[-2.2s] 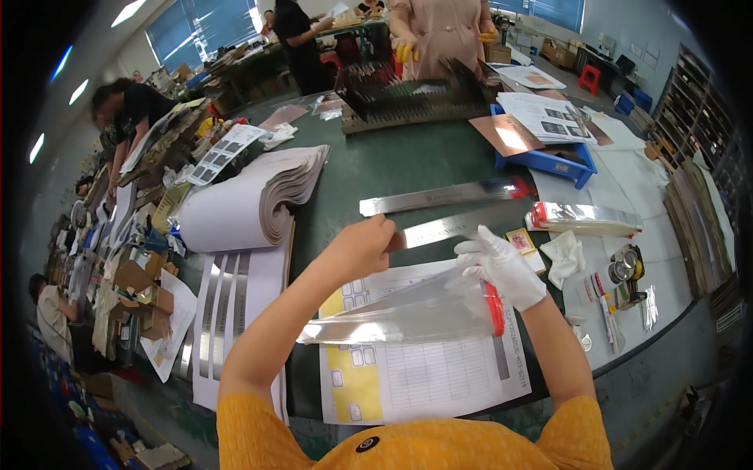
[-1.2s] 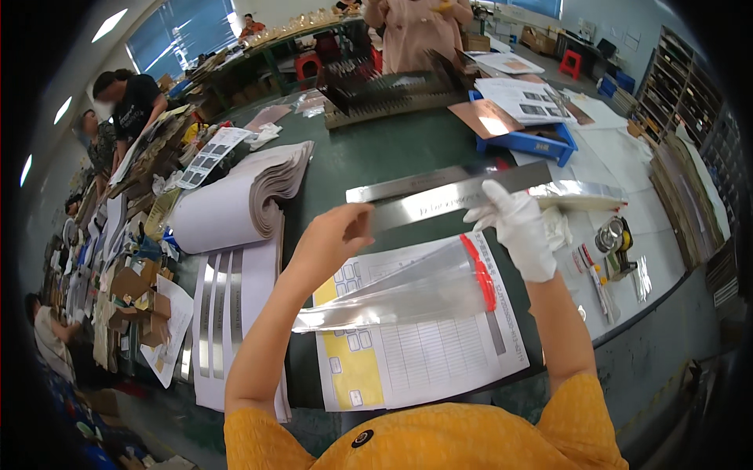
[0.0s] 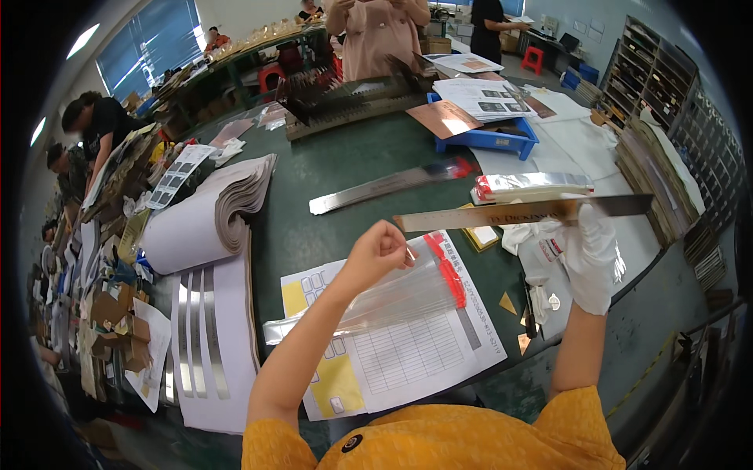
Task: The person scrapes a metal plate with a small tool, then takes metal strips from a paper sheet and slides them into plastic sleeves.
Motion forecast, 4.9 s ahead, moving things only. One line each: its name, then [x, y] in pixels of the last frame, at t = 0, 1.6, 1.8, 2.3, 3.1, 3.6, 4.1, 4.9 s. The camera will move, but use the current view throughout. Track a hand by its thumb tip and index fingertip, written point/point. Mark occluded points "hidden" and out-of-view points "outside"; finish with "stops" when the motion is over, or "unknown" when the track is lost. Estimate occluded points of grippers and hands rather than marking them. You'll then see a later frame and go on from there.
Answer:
steel ruler with printed logo: [527, 213] [574, 82] [560, 78] [527, 63] [521, 15] [509, 13] [532, 8] [426, 114]
clear plastic sleeve with red tip: [376, 286] [321, 170] [306, 215] [297, 234] [302, 242] [297, 237] [259, 176] [296, 228]
left hand: [404, 250]/[407, 240] [322, 110]/[336, 114] [323, 128]/[335, 131] [328, 159]/[343, 160] [311, 166]/[321, 145] [303, 166]/[309, 144] [259, 170]/[243, 143] [293, 231]/[300, 207]
right hand: [567, 214]/[559, 197] [655, 127]/[684, 91] [642, 114]/[659, 63] [602, 67]/[606, 7] [617, 29]/outside [604, 8]/outside unknown

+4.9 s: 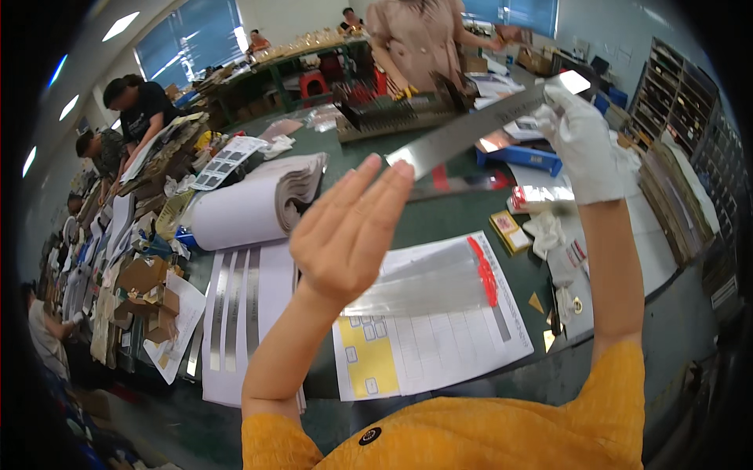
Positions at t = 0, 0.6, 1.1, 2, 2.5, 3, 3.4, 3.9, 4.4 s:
steel ruler with printed logo: [488, 122] [462, 138] [425, 155] [291, 234] [276, 229] [272, 236] [270, 240] [265, 242] [319, 229]
clear plastic sleeve with red tip: [394, 190] [411, 179] [406, 210] [280, 222] [269, 207] [269, 213] [268, 210] [262, 214] [320, 221]
small triangular brass scraper: [537, 303] [537, 303] [537, 303] hidden hidden [452, 36] [437, 33] hidden hidden
left hand: [389, 194]/[403, 173] [412, 196]/[411, 167] [414, 178]/[417, 179] [252, 204]/[255, 180] [264, 210]/[258, 197] [269, 220]/[258, 190] [269, 220]/[260, 195] [266, 218]/[261, 191] [332, 195]/[324, 178]
right hand: [555, 111]/[539, 92] [505, 125]/[492, 121] [455, 86]/[446, 79] [537, 302]/[541, 303] [525, 193]/[529, 200] [465, 35]/[464, 39] [448, 25]/[445, 29] [423, 16]/[427, 17] [315, 143]/[305, 138]

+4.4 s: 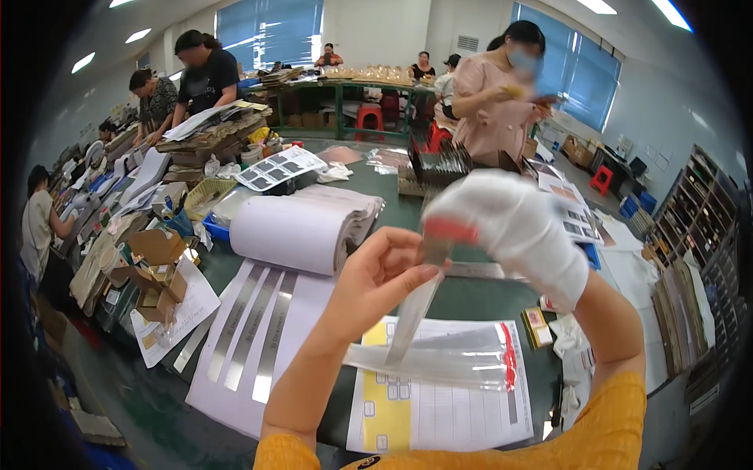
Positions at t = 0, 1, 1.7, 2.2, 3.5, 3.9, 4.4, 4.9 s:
steel ruler with printed logo: [415, 303] [462, 402] [457, 409] [463, 383] [447, 295] [472, 270] stops
clear plastic sleeve with red tip: [419, 296] [467, 402] [463, 409] [469, 382] [457, 295] [481, 272] stops
left hand: [430, 270]/[423, 249] [415, 419]/[413, 388] [432, 442]/[425, 403] [425, 399]/[439, 375] [408, 304]/[412, 292] [431, 272]/[437, 258] [301, 279]/[298, 268] [272, 356]/[255, 338]
right hand: [449, 223]/[438, 212] [508, 409]/[502, 389] [504, 405]/[491, 405] [506, 385]/[506, 365] [492, 368]/[479, 364] [489, 371]/[477, 368] [496, 367]/[484, 365] [502, 360]/[490, 356]

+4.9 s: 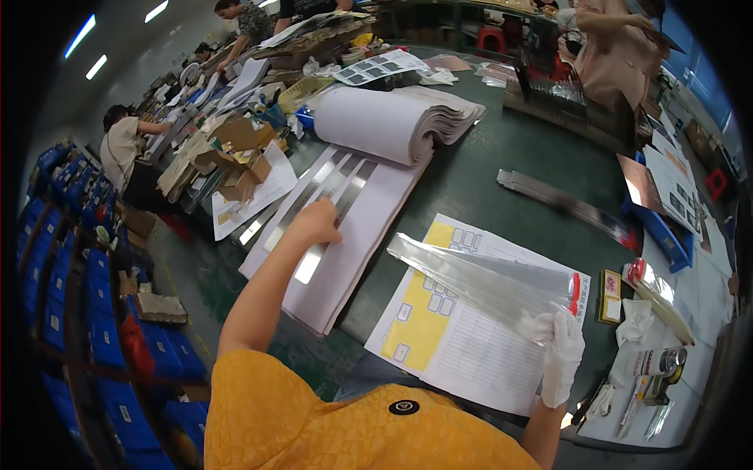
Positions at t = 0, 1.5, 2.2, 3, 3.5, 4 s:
steel ruler with printed logo: [333, 217] [546, 225] [546, 225] [544, 219] stops
left hand: [335, 239]/[324, 219] [487, 205]/[503, 207] [508, 214]/[525, 205] [502, 205]/[527, 200] [495, 216]/[524, 210] [490, 210]/[522, 198]
right hand: [561, 314]/[551, 304] [549, 320]/[541, 310] [574, 297]/[571, 287] [566, 245]/[567, 228] [569, 240]/[569, 228] [569, 239]/[567, 228]

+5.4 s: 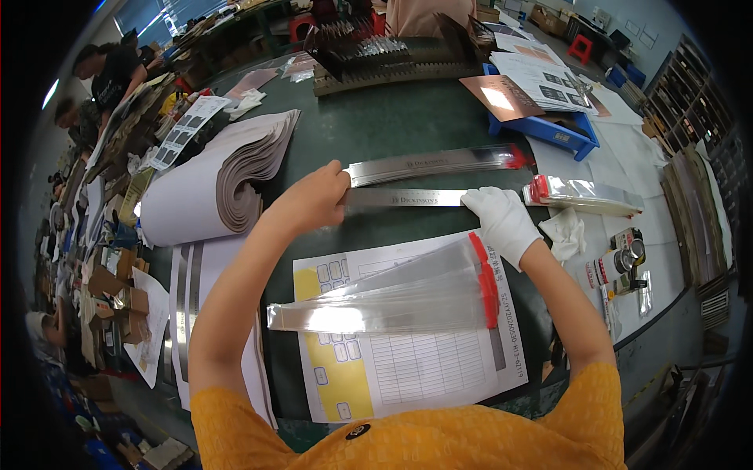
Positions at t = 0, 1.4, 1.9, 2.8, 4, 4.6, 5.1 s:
steel ruler with printed logo: [414, 197] [408, 204] [461, 210] [526, 331] [536, 339] [551, 340] [645, 277]
clear plastic sleeve with red tip: hidden hidden hidden [389, 291] [403, 278] [451, 307] [445, 301]
left hand: [333, 208]/[340, 194] [344, 232]/[350, 214] [376, 270]/[374, 248] [458, 298]/[447, 277] [463, 230]/[463, 223] [557, 296]/[561, 284] [516, 282]/[515, 254]
right hand: [484, 214]/[471, 204] [467, 217]/[460, 203] [454, 217]/[445, 205] [600, 301]/[596, 284] [614, 302]/[601, 295] [622, 303]/[631, 273] [709, 327]/[727, 311]

